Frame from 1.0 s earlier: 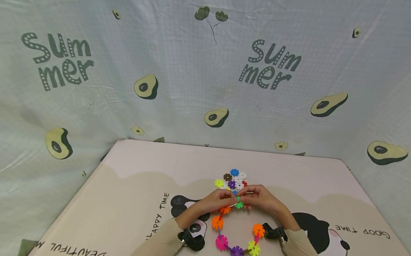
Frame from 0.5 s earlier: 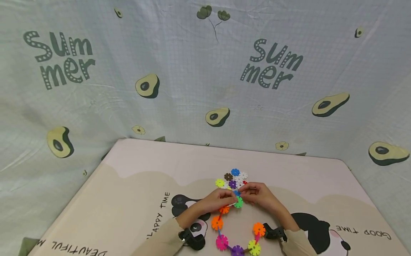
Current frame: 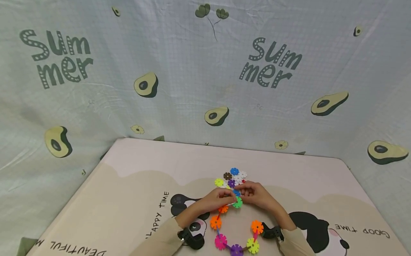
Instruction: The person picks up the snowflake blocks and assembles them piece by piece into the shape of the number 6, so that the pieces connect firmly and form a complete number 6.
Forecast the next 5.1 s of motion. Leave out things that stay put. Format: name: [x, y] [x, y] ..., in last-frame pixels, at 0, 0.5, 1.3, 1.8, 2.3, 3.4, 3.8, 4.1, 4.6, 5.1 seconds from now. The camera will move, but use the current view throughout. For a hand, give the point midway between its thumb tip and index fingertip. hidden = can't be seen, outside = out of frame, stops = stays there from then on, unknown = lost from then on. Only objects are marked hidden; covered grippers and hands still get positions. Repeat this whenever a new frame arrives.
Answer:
left hand: [233, 201] [233, 200] [231, 194] [230, 196] [230, 197] [230, 196] [230, 196] [230, 198] [225, 198] [225, 198]
right hand: [235, 193] [238, 195] [244, 196] [242, 198] [241, 199] [241, 197] [239, 196] [236, 196] [231, 195] [231, 197]

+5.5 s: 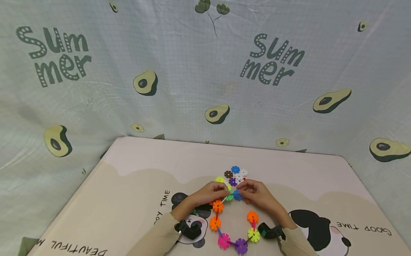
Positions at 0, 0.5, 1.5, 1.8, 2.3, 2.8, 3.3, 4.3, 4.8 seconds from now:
blue snowflake block: [233, 194] [235, 192] [234, 193] [235, 193] [235, 194] [235, 196] [231, 196] [226, 200] [226, 199]
right hand: [235, 191] [240, 189] [241, 191] [241, 191] [241, 192] [239, 194] [237, 190] [242, 183] [244, 183]

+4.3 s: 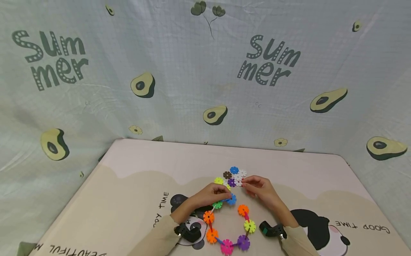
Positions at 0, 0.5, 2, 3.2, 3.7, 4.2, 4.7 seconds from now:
red snowflake block: [244, 182] [244, 182] [242, 184] [239, 195] stops
right hand: [240, 184] [242, 183] [242, 184] [240, 197] [240, 200] [238, 198] [241, 199]

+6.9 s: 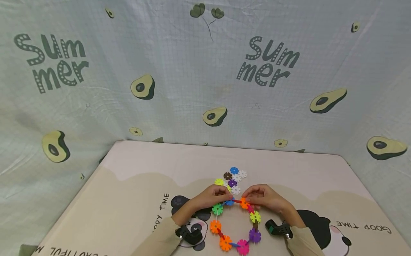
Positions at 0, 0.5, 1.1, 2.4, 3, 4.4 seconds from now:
multicolored snowflake block assembly: [235, 225] [235, 225] [234, 222] [227, 232] [231, 230] [236, 230]
blue snowflake block: [223, 204] [223, 204] [221, 205] [210, 220] [214, 219] [217, 223]
blue snowflake block: [229, 202] [230, 203] [228, 199] [213, 213] [217, 211] [219, 214]
red snowflake block: [236, 201] [236, 202] [235, 198] [220, 209] [224, 208] [225, 209]
white snowflake block: [236, 190] [236, 190] [236, 190] [236, 191] [237, 192] [239, 197]
right hand: [242, 199] [240, 199] [238, 195] [236, 193] [238, 192] [239, 198]

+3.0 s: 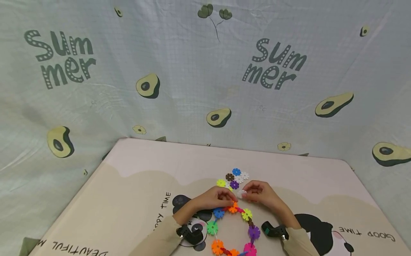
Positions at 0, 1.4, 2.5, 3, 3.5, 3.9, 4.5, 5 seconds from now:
white snowflake block: [240, 193] [241, 199] [240, 203] stops
right hand: [241, 194] [241, 200] [239, 204] [241, 202] [243, 187] [242, 181] [242, 176] [244, 177]

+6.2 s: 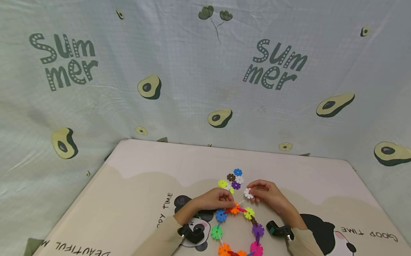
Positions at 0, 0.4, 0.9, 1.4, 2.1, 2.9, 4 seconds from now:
blue snowflake block: [219, 224] [218, 224] [219, 224] [218, 224] [216, 227] [214, 234] [214, 236]
blue snowflake block: [221, 215] [220, 215] [221, 214] [221, 215] [218, 218] [215, 225] [214, 226]
red snowflake block: [228, 210] [227, 210] [228, 210] [227, 211] [224, 213] [220, 219] [219, 220]
white snowflake block: [241, 203] [241, 203] [240, 204] [239, 204] [236, 205] [232, 208] [231, 209]
white snowflake block: [249, 193] [247, 197] [247, 200] [246, 201] [241, 199] [237, 203] [236, 204]
right hand: [246, 190] [245, 194] [245, 197] [245, 199] [241, 197] [236, 198] [238, 181]

